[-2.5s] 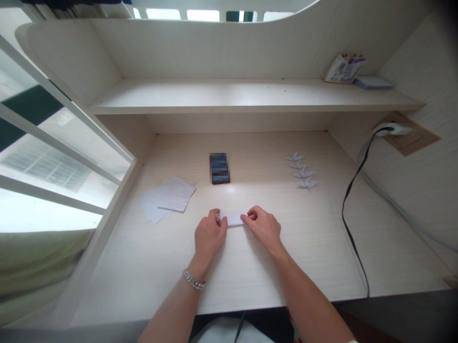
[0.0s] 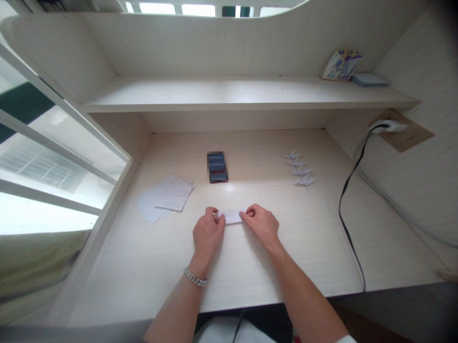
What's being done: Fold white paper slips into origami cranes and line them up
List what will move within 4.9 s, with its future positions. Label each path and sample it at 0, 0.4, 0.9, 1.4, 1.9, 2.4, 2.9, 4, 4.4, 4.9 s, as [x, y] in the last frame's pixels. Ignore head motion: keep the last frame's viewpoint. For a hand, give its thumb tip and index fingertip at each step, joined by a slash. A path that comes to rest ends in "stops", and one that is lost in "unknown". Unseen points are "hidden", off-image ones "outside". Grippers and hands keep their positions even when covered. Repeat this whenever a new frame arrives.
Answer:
left hand: [222, 216]/[217, 212] [222, 216]/[217, 213] [221, 216]/[217, 213] [222, 216]/[218, 215] [225, 215]/[222, 217] [228, 216]/[222, 217] [229, 217]/[222, 216] [228, 239]/[233, 227] [218, 241]/[221, 228] [233, 221]/[228, 212]
right hand: [244, 213]/[247, 215] [244, 213]/[247, 216] [244, 213]/[247, 215] [244, 213]/[247, 215] [244, 213]/[247, 215] [242, 214]/[238, 214] [235, 231]/[236, 216] [240, 242]/[242, 223] [243, 241]/[245, 223] [246, 238]/[246, 223]

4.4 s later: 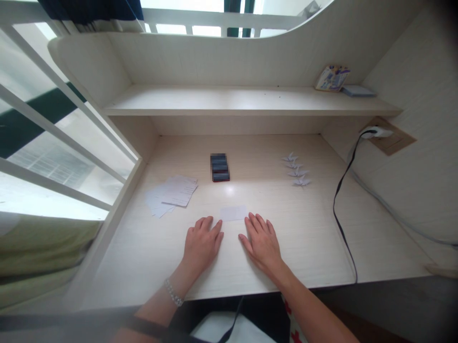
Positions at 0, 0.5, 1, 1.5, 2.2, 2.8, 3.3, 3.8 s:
white paper slip: [233, 213] [236, 213] [237, 209] [232, 201] [231, 202] stops
left hand: [221, 234]/[223, 223] [234, 217]/[229, 209] [236, 214]/[232, 211] [230, 198]/[230, 202] [230, 201]/[229, 205] [228, 199]/[229, 202] stops
right hand: [244, 235]/[245, 218] [246, 233]/[246, 219] [249, 218]/[249, 209] [237, 196]/[238, 199] [234, 202]/[234, 205] [233, 203]/[233, 207] [231, 207]/[232, 209] [230, 209]/[231, 211]

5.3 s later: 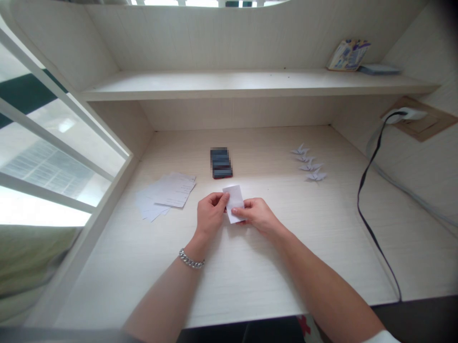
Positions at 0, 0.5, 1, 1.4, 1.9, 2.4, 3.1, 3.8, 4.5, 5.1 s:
white paper slip: [234, 204] [233, 204] [235, 203] [235, 203] [241, 196] [236, 193] [239, 196] [239, 204] [241, 213] [237, 208]
left hand: [229, 196]/[229, 198] [228, 196]/[229, 197] [232, 198]/[232, 200] [230, 198]/[230, 202] [240, 205]/[237, 211] [236, 202]/[233, 208] [238, 205]/[235, 210] [238, 204]/[234, 211] [236, 202]/[234, 206] [228, 203]/[229, 206]
right hand: [232, 211]/[232, 213] [231, 212]/[232, 214] [234, 210]/[233, 212] [233, 211]/[234, 214] [238, 202]/[239, 205] [237, 201]/[244, 207] [243, 197]/[250, 204] [242, 197]/[245, 202] [243, 195]/[243, 199] [244, 199]/[242, 204]

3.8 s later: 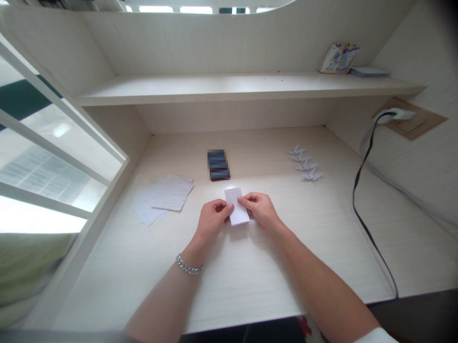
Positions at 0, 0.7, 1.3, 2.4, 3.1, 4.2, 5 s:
white paper slip: [236, 206] [239, 214] [235, 210] [235, 217] [226, 207] [239, 210] [228, 213]
left hand: [235, 206]/[231, 213] [233, 204]/[232, 208] [226, 205]/[226, 208] [231, 208]/[230, 208] [220, 198]/[218, 198] [219, 207]/[221, 209] [227, 207]/[227, 208]
right hand: [240, 198]/[242, 204] [240, 196]/[240, 200] [241, 201]/[239, 206] [240, 208]/[236, 210] [242, 201]/[239, 203] [245, 198]/[246, 201] [236, 206]/[233, 203]

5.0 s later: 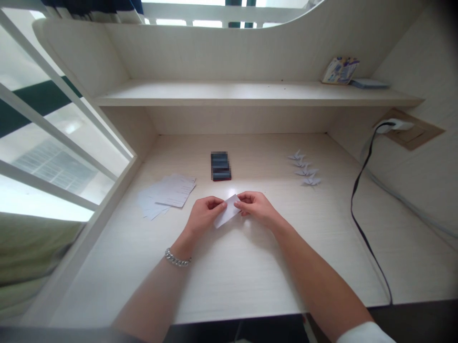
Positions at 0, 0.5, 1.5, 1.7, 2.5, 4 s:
white paper slip: [228, 212] [224, 215] [222, 218] [220, 217] [221, 219] [220, 213]
right hand: [235, 205]/[233, 202] [236, 206]/[231, 204] [232, 209]/[228, 208] [231, 209]/[228, 207] [230, 212]/[226, 209] [228, 210]/[228, 204]

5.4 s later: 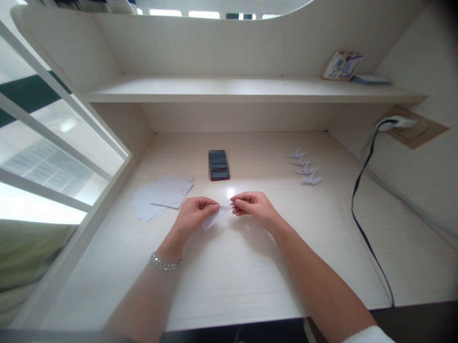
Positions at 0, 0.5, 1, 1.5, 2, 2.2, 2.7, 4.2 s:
right hand: [236, 202]/[231, 201] [227, 211]/[225, 210] [224, 211]/[224, 212] [229, 207]/[228, 208] [226, 208]/[227, 212] [226, 208]/[227, 213] [237, 202]/[236, 206] [232, 204]/[230, 206]

